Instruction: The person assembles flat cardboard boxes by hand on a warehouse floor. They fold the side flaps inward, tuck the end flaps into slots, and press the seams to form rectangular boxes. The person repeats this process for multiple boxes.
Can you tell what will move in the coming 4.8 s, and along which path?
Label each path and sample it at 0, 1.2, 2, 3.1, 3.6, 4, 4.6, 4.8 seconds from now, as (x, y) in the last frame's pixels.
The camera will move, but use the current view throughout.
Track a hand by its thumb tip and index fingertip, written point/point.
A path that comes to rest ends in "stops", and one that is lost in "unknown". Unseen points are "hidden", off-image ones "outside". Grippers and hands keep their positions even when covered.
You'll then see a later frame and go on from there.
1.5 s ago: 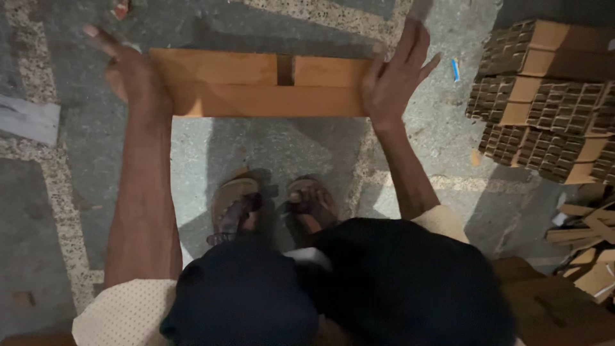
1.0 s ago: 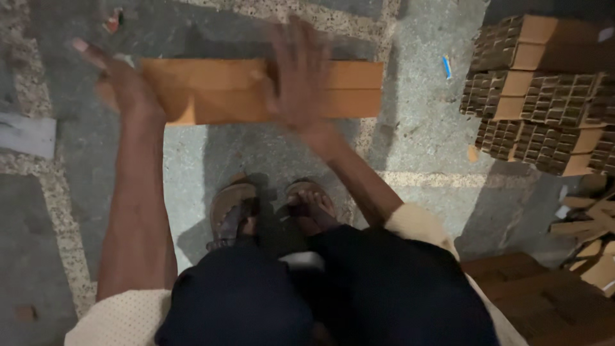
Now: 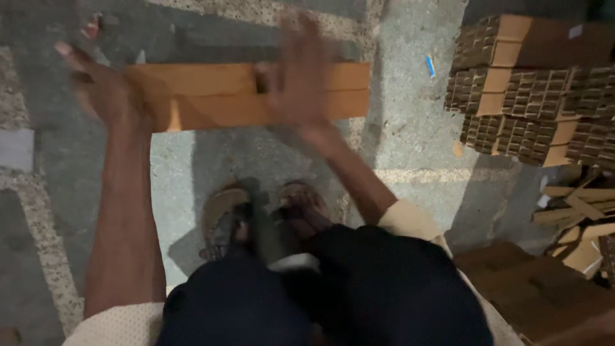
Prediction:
notched cardboard block: (248, 96) (251, 83) (247, 86) (260, 96) (262, 91) (264, 91) (254, 85) (255, 81)
left hand: (64, 44)/(80, 61) (289, 62)/(280, 15) (305, 78)/(303, 32) (93, 38)/(93, 40) (109, 32)/(103, 35) (104, 33)/(105, 36) (69, 59)/(111, 57) (132, 113)/(146, 88)
right hand: (269, 66)/(286, 28) (349, 48)/(373, 25) (343, 46)/(366, 21) (246, 64)/(257, 27) (251, 75)/(264, 28) (354, 53)/(386, 25) (402, 76)/(395, 64) (373, 102)/(368, 79)

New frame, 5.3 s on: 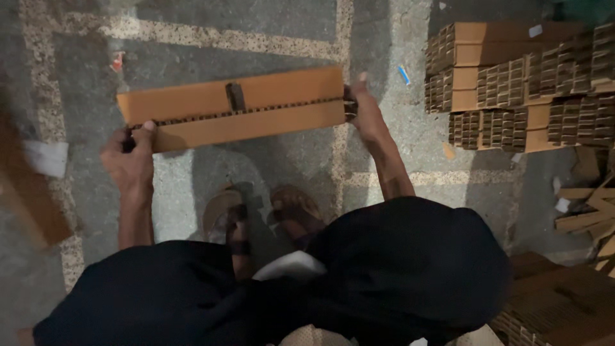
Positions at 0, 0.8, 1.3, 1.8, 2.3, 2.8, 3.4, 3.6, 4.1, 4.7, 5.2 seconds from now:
notched cardboard block: (235, 111) (245, 118) (253, 113) (251, 109) (245, 98) stops
long folded cardboard strip: (21, 178) (21, 178) (21, 178) (21, 178) (21, 178) outside outside outside (140, 49) (118, 54) (99, 61)
left hand: (145, 123)/(143, 129) (150, 116)/(146, 129) (147, 116)/(152, 125) (133, 110)/(153, 124) (137, 122)/(132, 115) (63, 206)/(31, 214) (44, 207)/(51, 217) (69, 190)/(88, 195) (192, 174)/(200, 155) (209, 148)/(214, 124) (212, 160)/(212, 140)
right hand: (366, 76)/(333, 89) (335, 96)/(337, 105) (334, 93)/(336, 101) (340, 118)/(329, 100) (341, 83)/(328, 80) (358, 98)/(349, 93) (365, 101)/(355, 100) (380, 92)/(378, 84) (233, 92)/(242, 50) (208, 170)/(223, 110) (219, 155)/(228, 104)

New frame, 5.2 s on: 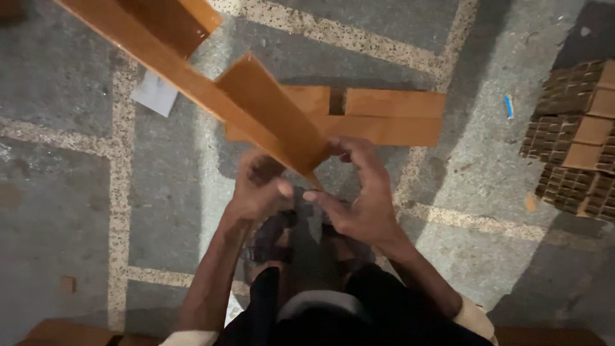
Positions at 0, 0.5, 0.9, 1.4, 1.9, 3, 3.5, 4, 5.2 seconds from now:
long folded cardboard strip: (211, 85) (204, 80) (216, 75) (270, 57) (220, 70) (268, 174) (269, 174) (272, 192) (286, 173)
left hand: (293, 187)/(293, 160) (313, 156)/(317, 128) (323, 144)/(326, 138) (331, 160)/(340, 155) (334, 163)/(335, 157) (269, 271)/(249, 130) (291, 258)/(271, 137) (314, 205)/(290, 177) (262, 229)/(254, 201)
right hand: (307, 193)/(330, 139) (326, 174)/(338, 149) (333, 164)/(339, 160) (321, 167)/(339, 113) (337, 149)/(334, 147) (308, 213)/(315, 110) (324, 192)/(319, 126) (335, 151)/(333, 148) (315, 181)/(344, 138)

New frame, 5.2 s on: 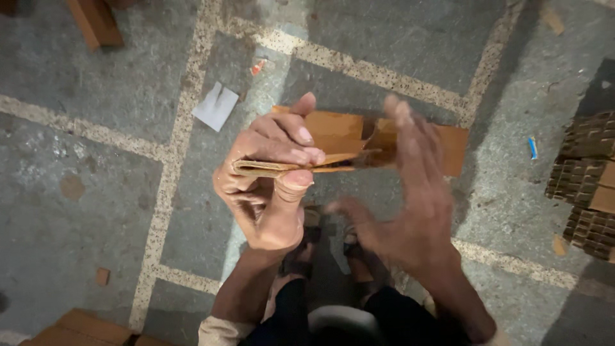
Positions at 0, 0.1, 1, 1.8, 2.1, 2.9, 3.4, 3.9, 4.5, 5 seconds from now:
long folded cardboard strip: (322, 161) (324, 165) (318, 176) (310, 177) (310, 183) (301, 174) (253, 146) (246, 103) (232, 118) (224, 122)
left hand: (306, 172)/(301, 158) (310, 176)/(305, 159) (300, 193)/(294, 176) (274, 195)/(268, 178) (277, 202)/(271, 184) (244, 204)/(215, 119) (338, 178)/(339, 156) (335, 165)/(340, 163) (291, 149)/(296, 146) (272, 144)/(281, 142)
right hand: (344, 173)/(370, 137) (326, 191)/(375, 127) (353, 175)/(357, 157) (362, 171)/(359, 154) (365, 175)/(358, 162) (394, 162)/(392, 126) (360, 173)/(365, 157) (349, 178)/(352, 164) (354, 198)/(361, 170) (369, 189)/(377, 185)

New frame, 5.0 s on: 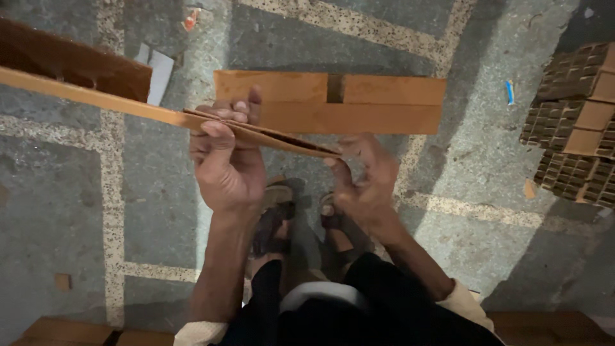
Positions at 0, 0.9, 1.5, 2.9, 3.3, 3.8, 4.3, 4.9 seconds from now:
notched cardboard block: (330, 104) (330, 104) (330, 104) (328, 117) (323, 120) stops
long folded cardboard strip: (139, 99) (151, 91) (210, 43) (330, 78) (324, 77) (317, 78) (319, 84) (322, 89)
left hand: (211, 124)/(223, 119) (225, 125)/(231, 118) (291, 150)/(303, 130) (309, 90)/(307, 56) (314, 88)/(320, 45) (324, 143)/(310, 56) (329, 148)/(306, 65) (329, 145)/(312, 76)
right hand: (334, 158)/(343, 153) (330, 163)/(335, 157) (367, 178)/(353, 130) (433, 106)/(462, 76) (373, 96)/(394, 60) (369, 95)/(386, 61) (372, 97)/(382, 67) (384, 91)/(391, 79)

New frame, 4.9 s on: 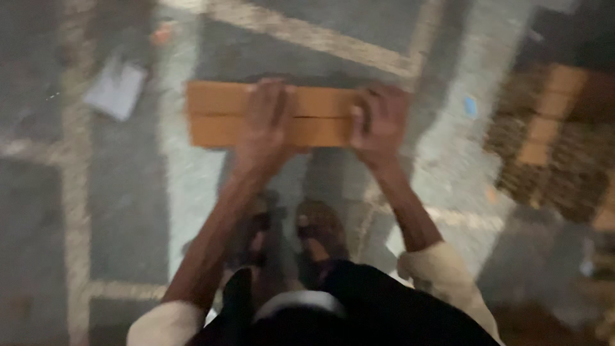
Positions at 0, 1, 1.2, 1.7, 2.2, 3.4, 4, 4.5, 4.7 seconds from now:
left hand: (307, 154)/(289, 89) (304, 148)/(285, 80) (305, 145)/(284, 81) (297, 144)/(280, 81) (302, 145)/(281, 81) (299, 145)/(286, 87) (300, 148)/(278, 90) (307, 150)/(287, 93) (298, 151)/(285, 94)
right hand: (356, 102)/(362, 91) (361, 102)/(366, 92) (359, 98)/(362, 92) (355, 97)/(356, 92) (335, 100)/(349, 79) (320, 63)/(325, 69) (347, 69)/(350, 79) (357, 70)/(360, 85) (382, 75)/(383, 97)

